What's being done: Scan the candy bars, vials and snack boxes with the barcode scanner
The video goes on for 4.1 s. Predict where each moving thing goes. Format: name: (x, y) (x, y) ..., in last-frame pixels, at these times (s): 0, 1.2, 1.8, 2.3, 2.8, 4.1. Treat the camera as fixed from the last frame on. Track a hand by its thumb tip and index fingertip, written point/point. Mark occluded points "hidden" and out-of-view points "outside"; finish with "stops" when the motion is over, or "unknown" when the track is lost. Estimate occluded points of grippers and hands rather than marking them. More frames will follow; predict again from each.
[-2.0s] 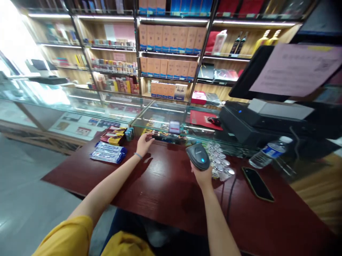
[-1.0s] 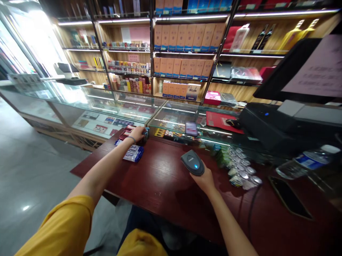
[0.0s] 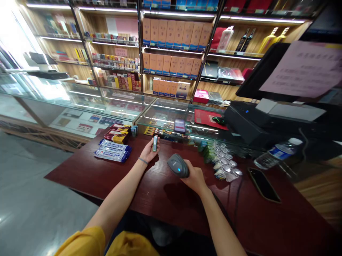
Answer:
gray barcode scanner: (178, 166) (204, 158) hidden hidden (224, 159) (189, 153)
small teal and green box: (156, 144) (176, 149) (204, 149) stops
left hand: (154, 138)/(157, 136) (176, 145)/(173, 141) (203, 149)/(202, 145) (203, 149)/(203, 145) (188, 145)/(188, 139) (133, 132)/(134, 129)
right hand: (181, 173)/(181, 162) (199, 165)/(203, 157) unknown

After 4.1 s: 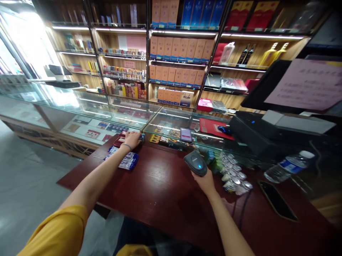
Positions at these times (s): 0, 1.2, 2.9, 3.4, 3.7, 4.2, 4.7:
gray barcode scanner: (196, 163) (187, 172) hidden hidden hidden (215, 167) (189, 163)
small teal and green box: (141, 138) (160, 154) (210, 162) stops
left hand: (141, 140)/(141, 137) (160, 148)/(162, 147) (210, 163)/(210, 158) (212, 163)/(213, 159) (208, 164)/(210, 156) (174, 150)/(172, 143) (144, 137)/(142, 131)
right hand: (191, 171)/(193, 163) (189, 179)/(188, 169) unknown

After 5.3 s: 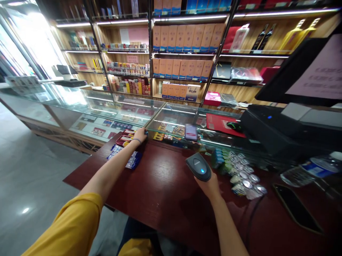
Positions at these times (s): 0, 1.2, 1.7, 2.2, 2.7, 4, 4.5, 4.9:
gray barcode scanner: (199, 166) (182, 175) (183, 176) (214, 172) (256, 190) (251, 189) (215, 176) (196, 172)
small teal and green box: (146, 133) (161, 152) (162, 153) (183, 160) (218, 166) (221, 167) stops
left hand: (145, 136)/(147, 132) (160, 146)/(162, 144) (162, 147)/(163, 144) (185, 156)/(181, 152) (220, 169)/(218, 162) (205, 167)/(205, 157) (162, 153)/(162, 146) (131, 145)/(132, 140)
right hand: (195, 174)/(197, 163) (185, 184)/(185, 171) (186, 184)/(186, 173) (210, 182)/(214, 170) (247, 199)/(253, 185) (241, 196)/(249, 184) (208, 185)/(214, 174) (193, 181)/(196, 171)

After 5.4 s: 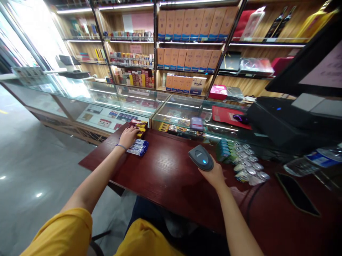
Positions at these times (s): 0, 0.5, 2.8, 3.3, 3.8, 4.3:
gray barcode scanner: (201, 158) (209, 158) hidden hidden (214, 151) (192, 151)
yellow and maroon candy bar: (137, 126) (162, 128) (210, 146) stops
left hand: (136, 135)/(141, 131) (159, 129)/(157, 129) (212, 152)/(215, 149) (200, 150)/(207, 146) (158, 141)/(162, 136) (131, 136)/(137, 131)
right hand: (199, 166)/(201, 158) (205, 165)/(209, 156) unknown

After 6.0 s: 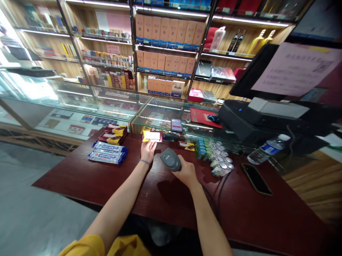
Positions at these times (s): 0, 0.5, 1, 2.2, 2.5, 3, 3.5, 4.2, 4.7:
gray barcode scanner: (170, 159) (178, 159) (209, 160) (225, 162) (221, 162) (195, 157) (185, 157) (191, 158) (194, 158)
yellow and maroon candy bar: (152, 136) (153, 135) (167, 138) (190, 145) (191, 146) (186, 144) stops
yellow and maroon candy bar: hidden hidden hidden hidden hidden (118, 129) (114, 130) (120, 130) (160, 136)
left hand: (151, 140)/(149, 140) (152, 140)/(149, 141) (165, 141)/(164, 139) (188, 149)/(193, 147) (182, 150)/(186, 145) (127, 140)/(130, 134) (110, 142)/(116, 136) (120, 133)/(121, 130) (158, 138)/(156, 140)
right hand: (172, 167)/(173, 160) (178, 167)/(180, 157) (203, 166)/(207, 158) (214, 163)/(217, 162) (212, 164)/(215, 162) (189, 164)/(194, 157) (180, 164)/(185, 155) (186, 165)/(190, 158) (189, 165)/(194, 158)

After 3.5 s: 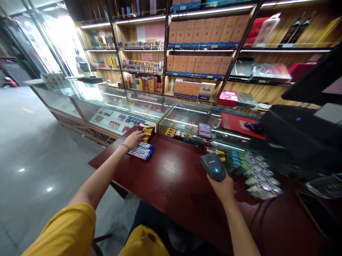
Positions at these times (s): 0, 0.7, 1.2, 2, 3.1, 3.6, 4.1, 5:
gray barcode scanner: (214, 166) (221, 168) (225, 170) (211, 170) (268, 190) (266, 188) (245, 176) (204, 160)
yellow and maroon candy bar: (145, 129) (151, 130) (188, 140) (190, 144) (223, 154) (221, 153) stops
left hand: (141, 139)/(146, 135) (150, 133)/(151, 130) (185, 142)/(182, 143) (188, 148)/(185, 148) (219, 152)/(221, 152) (221, 159)/(225, 158) (196, 153)/(201, 149) (144, 133)/(149, 128)
right hand: (207, 173)/(213, 164) (214, 175)/(220, 168) (219, 176)/(225, 169) (212, 178)/(215, 170) (258, 195)/(267, 184) (258, 193)/(266, 184) (240, 185)/(246, 176) (201, 167)/(204, 160)

